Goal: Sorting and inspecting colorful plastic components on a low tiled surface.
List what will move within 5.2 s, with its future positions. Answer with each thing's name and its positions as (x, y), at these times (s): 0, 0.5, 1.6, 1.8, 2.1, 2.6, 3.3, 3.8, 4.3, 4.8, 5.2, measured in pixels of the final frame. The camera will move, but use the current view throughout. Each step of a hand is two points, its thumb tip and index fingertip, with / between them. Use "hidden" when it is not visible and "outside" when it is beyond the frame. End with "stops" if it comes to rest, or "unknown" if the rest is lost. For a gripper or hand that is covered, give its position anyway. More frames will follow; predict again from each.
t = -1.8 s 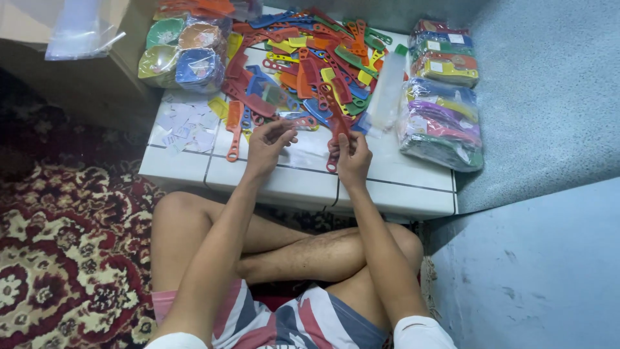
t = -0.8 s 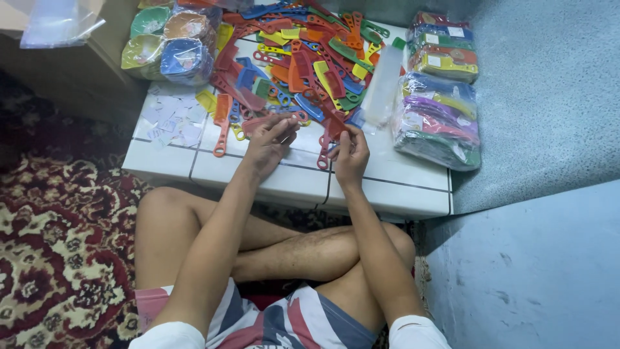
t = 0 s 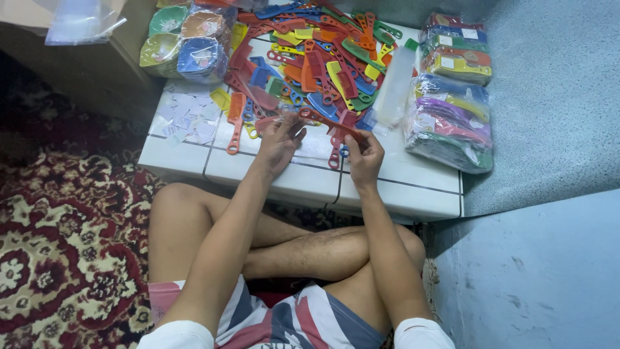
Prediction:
orange plastic comb: (332, 124) (330, 125) (325, 126) (322, 127) (317, 129) (316, 127) (320, 113) (319, 107) (322, 105) (325, 108) (327, 112)
clear plastic sleeve: (266, 103) (264, 102) (268, 103) (271, 106) (278, 110) (298, 118) (311, 102) (314, 97) (319, 91) (324, 98) (328, 102)
left hand: (291, 115)/(296, 115) (290, 113)/(297, 114) (297, 119)/(297, 116) (304, 120)/(304, 116) (304, 121)/(301, 118) (325, 141)/(320, 135) (322, 135)/(317, 123) (328, 140)/(321, 127) (332, 152)/(323, 124) (322, 139)/(308, 108) (319, 138)/(322, 116)
right hand: (347, 136)/(348, 133) (345, 136)/(347, 132) (342, 140)/(342, 129) (338, 142)/(339, 130) (335, 141)/(335, 131) (334, 143)/(333, 131) (326, 145)/(329, 137) (328, 143)/(335, 126) (329, 141)/(330, 128) (326, 143)/(322, 133) (326, 149)/(319, 135)

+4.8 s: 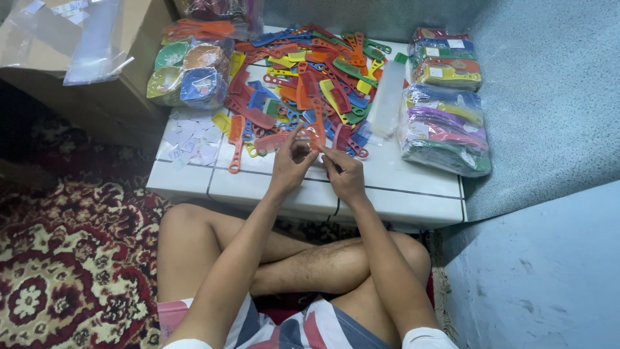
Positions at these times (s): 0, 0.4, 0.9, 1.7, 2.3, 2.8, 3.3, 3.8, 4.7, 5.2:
orange plastic comb: (318, 122) (320, 126) (323, 120) (322, 125) (322, 118) (314, 56) (206, 2) (202, 25) stops
clear plastic sleeve: (316, 112) (320, 116) (326, 111) (323, 117) (321, 110) (309, 51) (203, 3) (199, 24) stops
left hand: (318, 152)/(302, 123) (315, 151)/(316, 130) (314, 149)/(313, 129) (317, 151)/(317, 138) (323, 156)/(323, 139) (314, 153)/(304, 133) (315, 152)/(307, 134) (317, 153)/(308, 134) (324, 157)/(315, 144) (320, 156)/(315, 139)
right hand: (321, 155)/(317, 145) (322, 161)/(314, 148) (324, 161)/(324, 136) (321, 164)/(317, 144) (332, 154)/(326, 141) (340, 97)/(351, 82) outside (266, 69)/(279, 45) (267, 63)/(259, 37) (378, 137)/(379, 116)

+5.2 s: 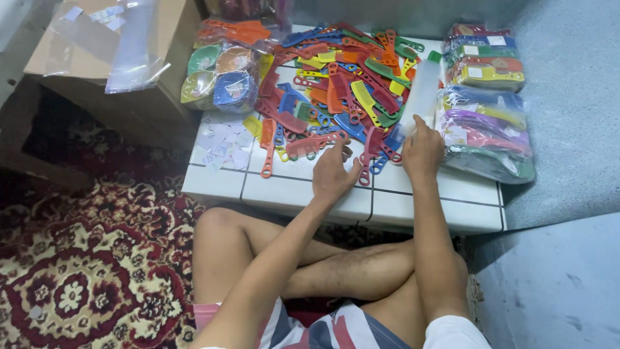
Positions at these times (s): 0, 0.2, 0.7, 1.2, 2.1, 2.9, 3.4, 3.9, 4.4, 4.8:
orange plastic comb: (333, 93) (333, 93) (333, 93) (333, 93) (368, 130) (371, 142) (356, 152) (361, 128) (374, 127) (364, 130)
clear plastic sleeve: hidden hidden (345, 99) (316, 126) (305, 119) (300, 114) (296, 116) (345, 151) (359, 134) (347, 140)
left hand: (355, 161)/(350, 144) (355, 160)/(349, 144) (356, 150)/(349, 140) (327, 142)/(326, 140) (335, 146)/(327, 147) (327, 143)/(326, 133) (326, 142)/(324, 134) (356, 166)/(354, 157) (347, 162)/(320, 125) (339, 154)/(343, 150)
right hand: (413, 140)/(415, 118) (413, 134)/(412, 120) (361, 135)/(355, 131) (346, 135)/(342, 120) (389, 143)/(392, 136) (394, 152)/(391, 145) (381, 155)/(380, 152) (367, 156)/(365, 144) (377, 156)/(383, 139) (380, 166)/(379, 146)

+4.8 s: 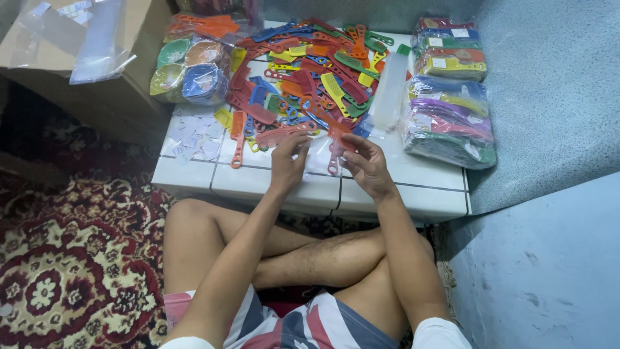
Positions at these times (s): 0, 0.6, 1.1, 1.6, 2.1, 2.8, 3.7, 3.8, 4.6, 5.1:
orange plastic comb: (328, 121) (322, 134) (324, 138) (325, 137) (326, 137) (325, 137) (319, 141) (312, 141) (307, 139) (325, 128)
clear plastic sleeve: (313, 131) (269, 110) (263, 118) (262, 118) (261, 118) (257, 124) (264, 124) (269, 124) (292, 126) (322, 109)
left hand: (307, 146)/(311, 141) (291, 136)/(287, 123) (292, 135)/(289, 128) (285, 132)/(285, 129) (285, 131)/(286, 129) (282, 131)/(283, 133) (290, 130)/(290, 132) (295, 132)/(294, 135) (322, 157)/(315, 151) (329, 169)/(318, 129)
right hand: (344, 155)/(343, 136) (341, 147)/(335, 137) (341, 147)/(341, 136) (343, 147)/(343, 135) (343, 146)/(343, 135) (343, 146)/(342, 136) (337, 150)/(336, 141) (331, 152)/(330, 142) (324, 153)/(321, 147) (330, 148)/(331, 144)

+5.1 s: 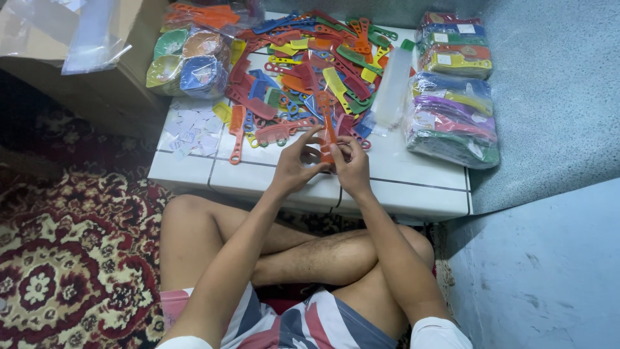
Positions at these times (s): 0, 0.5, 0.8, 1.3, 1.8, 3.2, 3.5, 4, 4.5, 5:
orange plastic comb: (327, 124) (318, 123) (321, 122) (321, 123) (329, 120) (326, 123) (325, 124) (321, 123) (325, 118) (360, 102)
clear plastic sleeve: (325, 105) (316, 109) (321, 110) (323, 113) (334, 112) (330, 114) (329, 115) (325, 114) (330, 112) (361, 100)
left hand: (331, 166)/(320, 125) (320, 152)/(319, 139) (325, 153)/(319, 138) (313, 148)/(313, 129) (312, 148)/(313, 128) (316, 147)/(312, 134) (315, 147)/(311, 137) (311, 147)/(307, 130) (307, 146)/(301, 128) (317, 155)/(312, 136)
right hand: (331, 144)/(333, 140) (328, 148)/(329, 147) (326, 150)/(325, 141) (319, 155)/(316, 142) (322, 153)/(323, 132) (321, 150)/(317, 138) (320, 152)/(315, 140) (315, 156)/(312, 141) (317, 156)/(312, 139) (342, 138)/(354, 129)

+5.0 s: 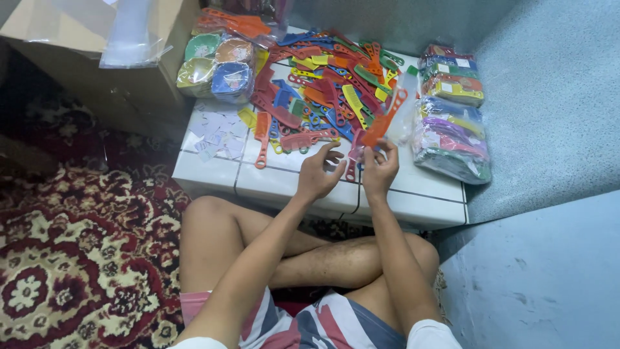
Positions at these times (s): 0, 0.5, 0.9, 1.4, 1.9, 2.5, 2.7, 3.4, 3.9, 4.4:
orange plastic comb: (384, 118) (273, 3) (250, 30) stops
clear plastic sleeve: (385, 116) (275, 7) (252, 31) stops
clear plastic sleeve: hidden hidden hidden hidden hidden (405, 103) (406, 100) (299, 109) (289, 117) (291, 112)
left hand: (346, 163)/(340, 145) (339, 161)/(336, 147) (340, 161)/(338, 149) (355, 179)/(352, 159) (353, 168)/(349, 153) (348, 159)/(342, 141) (349, 159)/(342, 141) (310, 138)/(316, 136) (315, 140)/(318, 134) (323, 143)/(319, 135)
right hand: (366, 149)/(377, 142) (303, 17)/(320, 4) (361, 126)/(367, 113) (379, 158)/(396, 137) (382, 158)/(401, 138) (407, 133)/(404, 131) (403, 126)/(403, 123) (322, 121)/(313, 111) (341, 133)/(337, 113) (342, 128)/(342, 121)

